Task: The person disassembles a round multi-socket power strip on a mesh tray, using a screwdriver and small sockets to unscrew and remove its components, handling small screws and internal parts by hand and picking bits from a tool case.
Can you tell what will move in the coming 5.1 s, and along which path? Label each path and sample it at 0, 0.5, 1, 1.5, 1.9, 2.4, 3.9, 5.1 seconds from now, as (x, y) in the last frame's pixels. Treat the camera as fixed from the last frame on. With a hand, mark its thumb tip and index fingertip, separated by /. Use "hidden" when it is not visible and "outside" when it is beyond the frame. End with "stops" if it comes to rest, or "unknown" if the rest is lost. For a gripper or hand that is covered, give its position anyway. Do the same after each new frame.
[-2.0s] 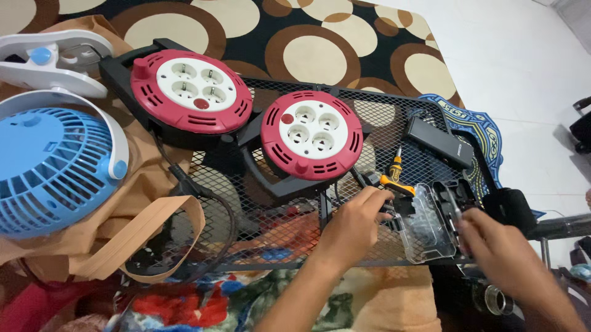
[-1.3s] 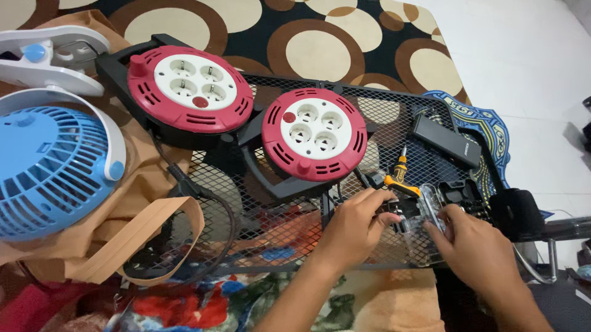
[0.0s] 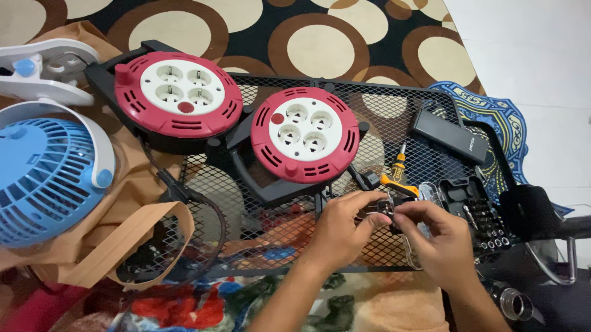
black electrical plug: (379, 208) (379, 206) (372, 211) (376, 210) (368, 198) (396, 217) (376, 224) (371, 224)
left hand: (388, 215)/(385, 195) (388, 210)/(390, 197) (373, 213)/(378, 202) (379, 215)/(382, 195) (371, 204)/(373, 186) (383, 223)/(397, 202) (384, 233)/(395, 212) (383, 239)/(389, 217)
right hand: (400, 219)/(399, 211) (409, 221)/(407, 215) (382, 234)/(384, 219) (386, 228)/(391, 210) (404, 228)/(401, 215) (425, 225)/(417, 220) (391, 221)/(387, 219) (392, 227)/(394, 216)

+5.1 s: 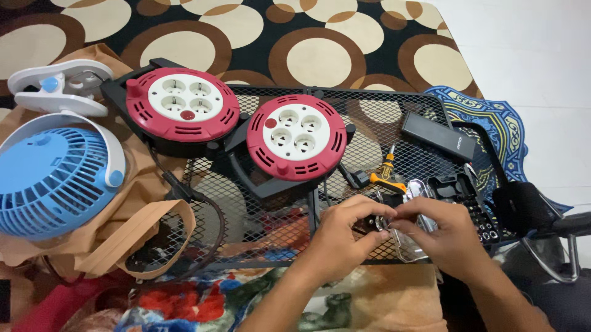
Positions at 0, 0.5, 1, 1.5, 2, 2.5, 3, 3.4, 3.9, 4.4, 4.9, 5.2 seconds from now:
black electrical plug: (375, 222) (376, 222) (379, 225) (379, 228) (378, 227) (377, 227) (375, 222) (375, 223) (374, 230) (378, 229) (383, 231) (383, 231)
left hand: (385, 235)/(391, 214) (371, 232)/(385, 206) (376, 243)/(385, 213) (377, 245)/(383, 213) (373, 245)/(381, 217) (372, 244)/(380, 216) (372, 234)/(377, 212) (374, 235)/(375, 210) (370, 243)/(372, 219) (373, 241)/(378, 220) (382, 243)/(386, 221) (381, 243)/(385, 222)
right hand: (396, 226)/(398, 215) (394, 222)/(398, 214) (396, 221)/(398, 214) (397, 223)/(399, 218) (395, 224)/(397, 220) (395, 223)/(396, 222) (394, 226)/(394, 221) (393, 234)/(392, 223) (395, 237)/(392, 228) (395, 231)/(397, 224) stops

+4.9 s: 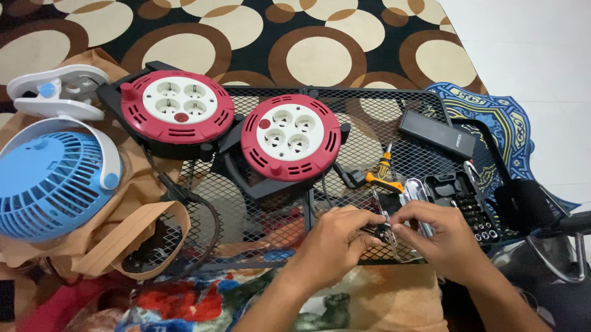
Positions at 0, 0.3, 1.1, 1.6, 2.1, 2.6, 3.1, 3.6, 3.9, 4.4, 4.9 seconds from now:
right hand: (395, 228)/(396, 222) (394, 229)/(395, 224) (398, 230)/(402, 227) (396, 241)/(398, 236) (404, 235)/(401, 238) (401, 233)/(402, 237) (403, 227)/(397, 231) (408, 235)/(402, 217) (402, 231)/(399, 224) (391, 226)/(392, 221) (387, 229)/(386, 222)

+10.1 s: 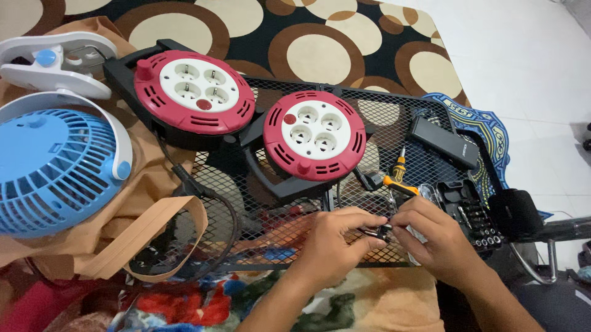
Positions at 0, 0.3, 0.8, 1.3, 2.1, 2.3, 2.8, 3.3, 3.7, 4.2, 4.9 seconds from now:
black electrical plug: (381, 231) (382, 233) (381, 235) (378, 235) (365, 216) (363, 216) (367, 211) (378, 212) (378, 213) (370, 216) (360, 218)
left hand: (380, 243)/(383, 220) (380, 244)/(383, 222) (376, 246)/(384, 225) (370, 243)/(385, 224) (352, 221)/(373, 205) (349, 223)/(369, 204) (366, 223)/(373, 201) (378, 224)/(388, 204) (378, 226)/(384, 205) (370, 227)/(375, 207) (365, 229)/(368, 208)
right hand: (393, 232)/(395, 223) (394, 233)/(396, 226) (394, 232)/(396, 234) (388, 231)/(386, 236) (420, 196)/(418, 187) (419, 198)/(418, 186) (429, 190)/(400, 168) (400, 175)/(414, 153) (462, 175)/(464, 161) (508, 215)/(538, 210) (505, 222)/(528, 221)

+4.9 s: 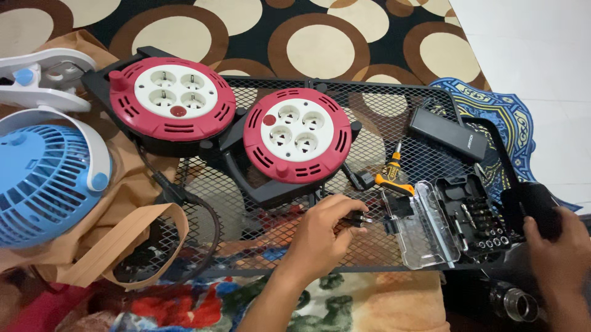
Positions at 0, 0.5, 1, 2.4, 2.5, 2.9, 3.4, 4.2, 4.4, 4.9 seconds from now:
black electrical plug: (355, 219) (364, 219) (368, 216) (367, 219) (366, 220) (365, 221) (363, 221) (369, 217) stops
yellow and black T-handle screwdriver: (392, 172) (392, 172) (393, 172) (443, 226) (441, 230) (437, 223) (434, 222) (434, 220) stops
left hand: (360, 230)/(363, 207) (367, 229)/(371, 207) (366, 226)/(374, 206) (358, 230)/(372, 207) (358, 230)/(373, 206) (358, 230)/(371, 208) (359, 230)/(369, 208) (358, 222)/(373, 205) (360, 223)/(374, 207) (363, 225)/(376, 210)
right hand: (528, 216)/(554, 214) (527, 208)/(551, 204) (387, 184)/(394, 167) (449, 232)/(464, 224) (444, 233)/(459, 225) (441, 227)/(453, 219) (438, 227)/(449, 219) (440, 219)/(446, 216) (435, 230)/(432, 211) (431, 221)/(435, 216)

